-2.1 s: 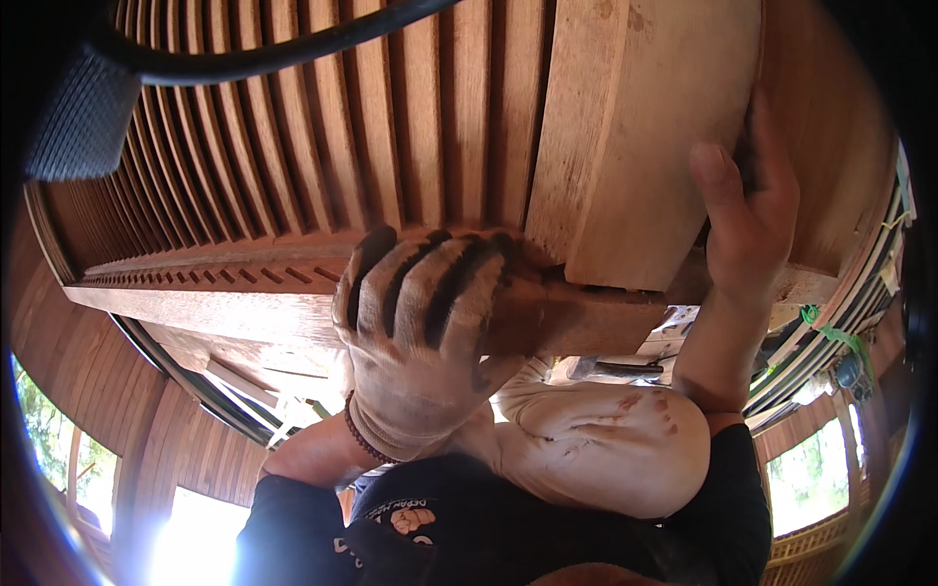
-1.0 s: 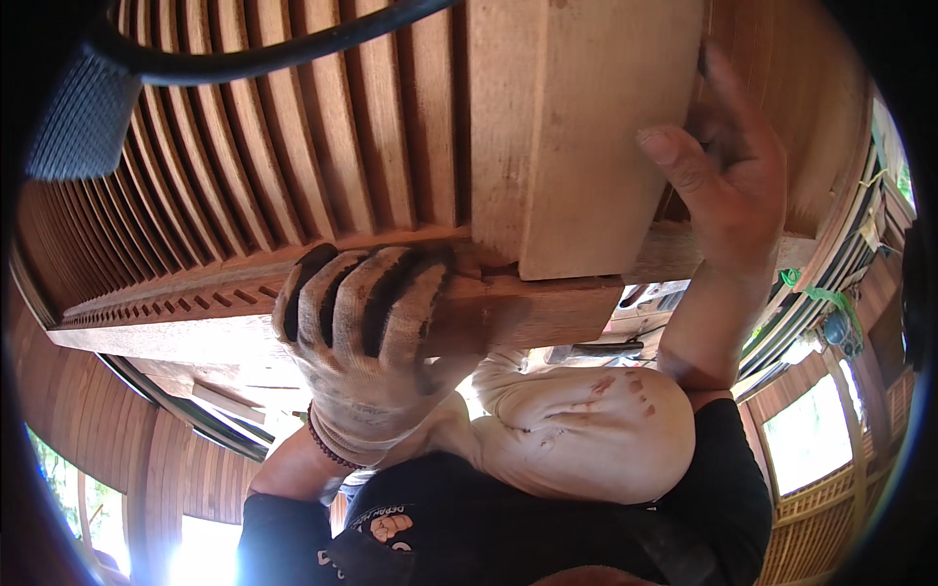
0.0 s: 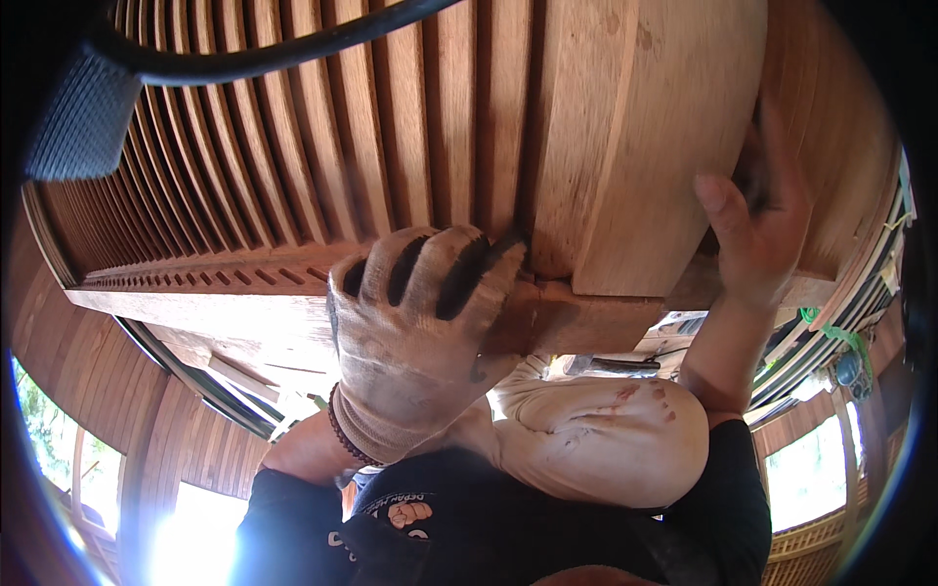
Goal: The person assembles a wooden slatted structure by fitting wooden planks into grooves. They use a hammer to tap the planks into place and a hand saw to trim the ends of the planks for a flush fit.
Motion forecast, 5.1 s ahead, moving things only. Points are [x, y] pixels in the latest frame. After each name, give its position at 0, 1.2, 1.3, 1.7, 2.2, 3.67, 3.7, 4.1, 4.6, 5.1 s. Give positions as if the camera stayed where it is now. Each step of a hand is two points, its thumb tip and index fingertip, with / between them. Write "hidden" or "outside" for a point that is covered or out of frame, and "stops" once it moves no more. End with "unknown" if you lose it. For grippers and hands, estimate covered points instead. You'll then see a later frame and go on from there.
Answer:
short wide wooden plank with tenons: [660, 95] outside outside outside outside [627, 39] [625, 37] [623, 36] [671, 93] [692, 112]
long slotted wooden side rail: [293, 300] [237, 275] [237, 274] [207, 303] [212, 294] [290, 293] [289, 294] [278, 282] [317, 282] [323, 298]
left hand: [497, 340]/[511, 249] [509, 307]/[519, 225] [509, 306]/[518, 218] [642, 2]/outside outside outside outside outside outside outside
right hand: [704, 173]/[749, 89] [571, 298]/[585, 262] [571, 292]/[583, 254] [537, 325]/[635, 226] [546, 315]/[640, 232] [660, 344]/[699, 282] [657, 344]/[698, 283] [581, 387]/[664, 332] [590, 394]/[663, 341] [598, 382]/[664, 344]

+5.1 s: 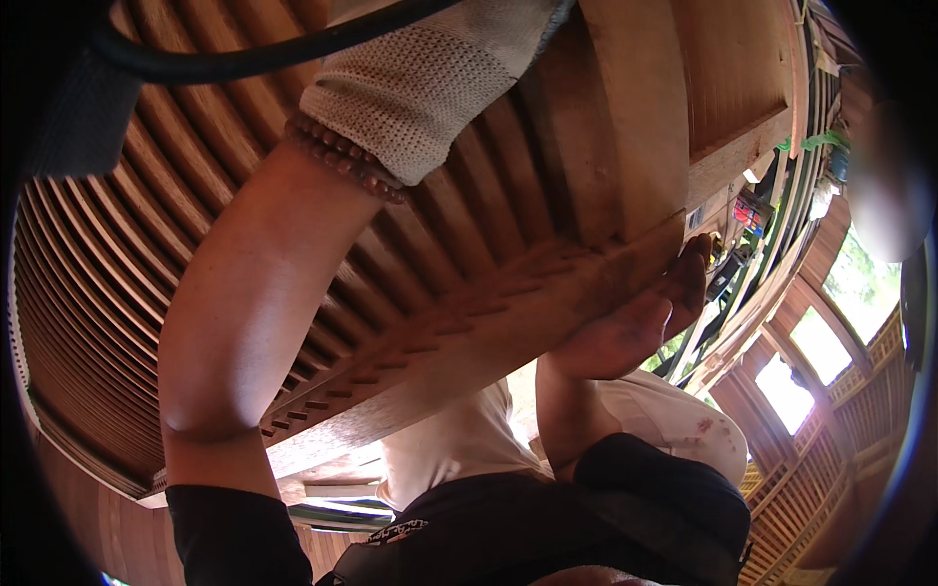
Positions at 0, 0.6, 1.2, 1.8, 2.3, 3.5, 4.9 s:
short wide wooden plank with tenons: [616, 59] outside outside [588, 38] [604, 38] [586, 75] outside
long slotted wooden side rail: [403, 381] [314, 414] [302, 434] [302, 434] [302, 434] [302, 434] [306, 460]
left hand: outside outside outside [497, 20]/outside [528, 47]/outside [518, 26]/outside [556, 267]/[554, 198]
right hand: [666, 310]/[695, 251] [591, 224]/[645, 202] [651, 222]/[680, 159] [632, 114]/[647, 51] [644, 117]/[646, 69] [620, 103]/[614, 64] [593, 83]/[599, 49]

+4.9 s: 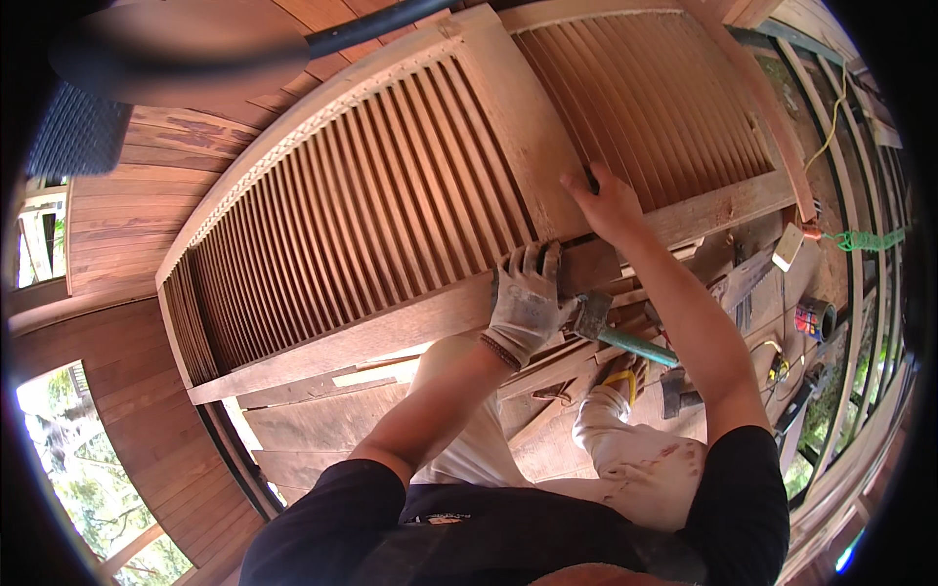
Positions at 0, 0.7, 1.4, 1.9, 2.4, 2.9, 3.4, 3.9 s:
short wide wooden plank with tenons: [525, 132] [568, 136] [662, 231] [766, 209] [714, 148] [699, 140] [715, 138] [734, 114]
long slotted wooden side rail: [374, 334] [376, 341] [564, 317] stops
hand saw with dark red handle: [744, 278] [744, 278] [744, 278] [744, 278] [739, 285] [762, 309] [797, 284] [797, 225]
left hand: [567, 300]/[552, 241] [573, 298]/[553, 241] [708, 159]/[688, 139] [790, 210]/[767, 172] [735, 88]/[721, 76] [675, 118]/[667, 126] [745, 201]/[773, 152] [761, 169]/[778, 119]
right hand: [563, 178]/[595, 169] [619, 165]/[616, 167] [648, 325]/[643, 290] [672, 294]/[693, 275] [673, 334]/[684, 323] [709, 389]/[724, 386] [760, 348]/[769, 349] [771, 294]/[779, 301]

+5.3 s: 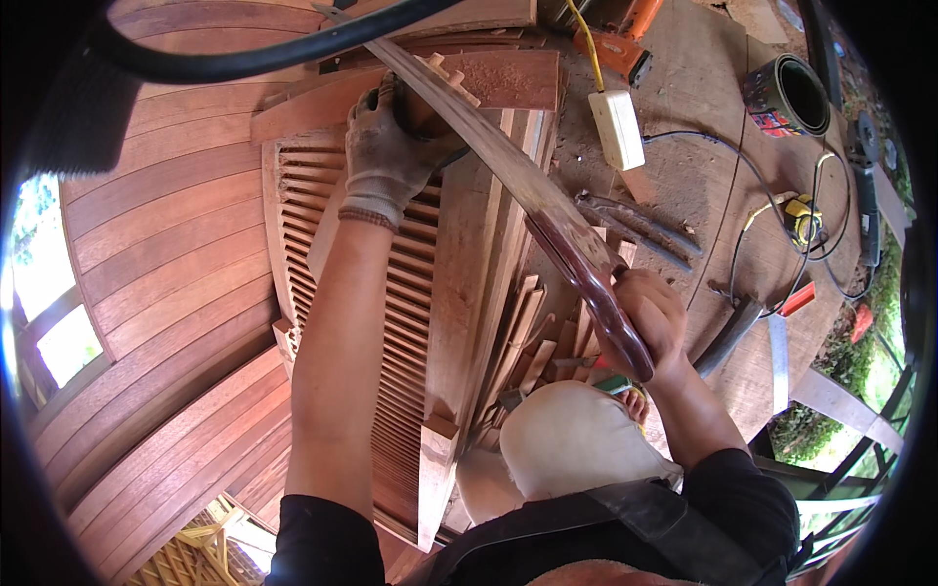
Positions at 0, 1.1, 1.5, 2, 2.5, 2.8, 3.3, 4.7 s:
short wide wooden plank with tenons: [374, 161] [384, 168] [380, 171] [378, 168] [372, 167] [368, 166] [366, 172] [408, 96]
hand saw with dark red handle: [506, 164] [523, 182] [531, 182] [508, 166] [535, 186] [532, 176] [492, 145] [494, 139]
left hand: [469, 137]/[414, 78] [469, 138]/[407, 73] [471, 107]/[433, 67] [453, 106]/[440, 74] [463, 111]/[445, 78] [470, 110]/[445, 75] [465, 113]/[426, 76] [447, 108]/[411, 65]
right hand: [602, 312]/[615, 312] [603, 330]/[620, 316] [608, 323]/[624, 312] [609, 293]/[618, 302] [618, 311]/[630, 314] [610, 312]/[624, 302] [595, 270]/[609, 275] [582, 279]/[601, 283]

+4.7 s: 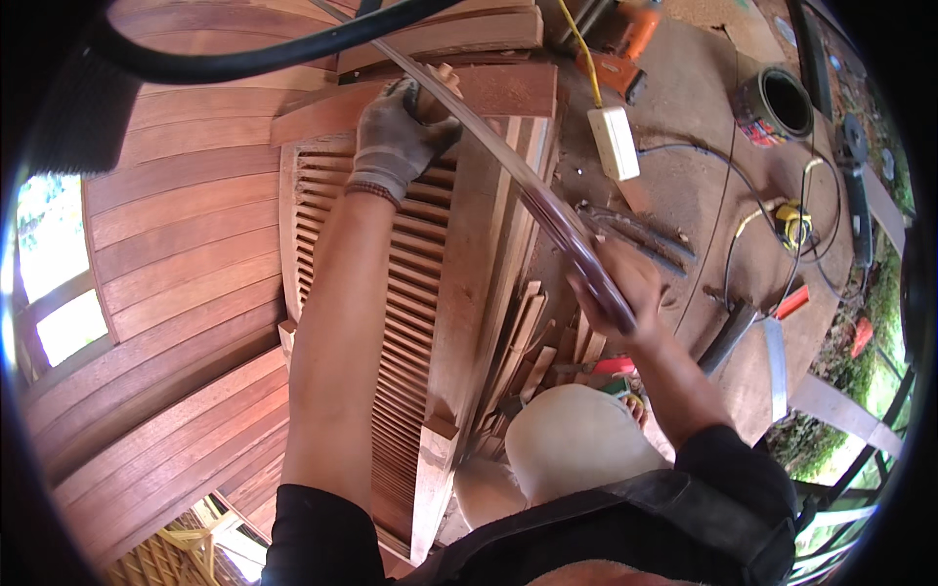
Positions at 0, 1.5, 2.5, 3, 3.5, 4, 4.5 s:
short wide wooden plank with tenons: [418, 110] [375, 357] [372, 352] [372, 361] [370, 359] [367, 355] [373, 361]
left hand: [454, 122]/[421, 81] [457, 453]/[435, 435] [345, 354]/[349, 351] [340, 361]/[346, 354] [342, 360]/[344, 356] [340, 356]/[339, 352] [333, 356]/[336, 352]
right hand: [577, 276]/[594, 278] [374, 358]/[377, 342] [364, 363]/[368, 338] [364, 369]/[365, 347] [358, 369]/[351, 335] [353, 366]/[351, 322] [370, 389]/[364, 342]

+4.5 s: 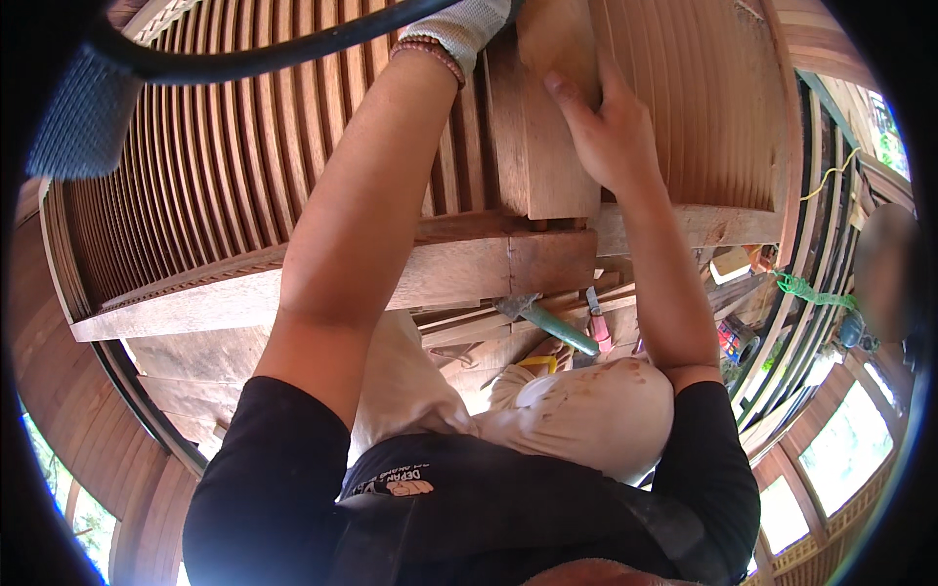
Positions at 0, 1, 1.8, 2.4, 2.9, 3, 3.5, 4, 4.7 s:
short wide wooden plank with tenons: [550, 59] [553, 76] [548, 38] [547, 41] [546, 36] [549, 33] [550, 31] [554, 47] [537, 41]
long slotted wooden side rail: [271, 293] [307, 280] [255, 272] [249, 279] [245, 281] [251, 279] [251, 278] [238, 280] [257, 268]
left hand: outside [507, 288]/[495, 188] [504, 270]/[481, 169] outside outside outside outside outside [477, 266]/[460, 177]
right hand: [551, 79]/[595, 53] [556, 74]/[607, 72] [525, 250]/[550, 208] [531, 241]/[546, 204] [540, 240]/[552, 202] [541, 241]/[552, 203] [540, 246]/[552, 208] [534, 237]/[549, 198] [507, 256]/[573, 176]

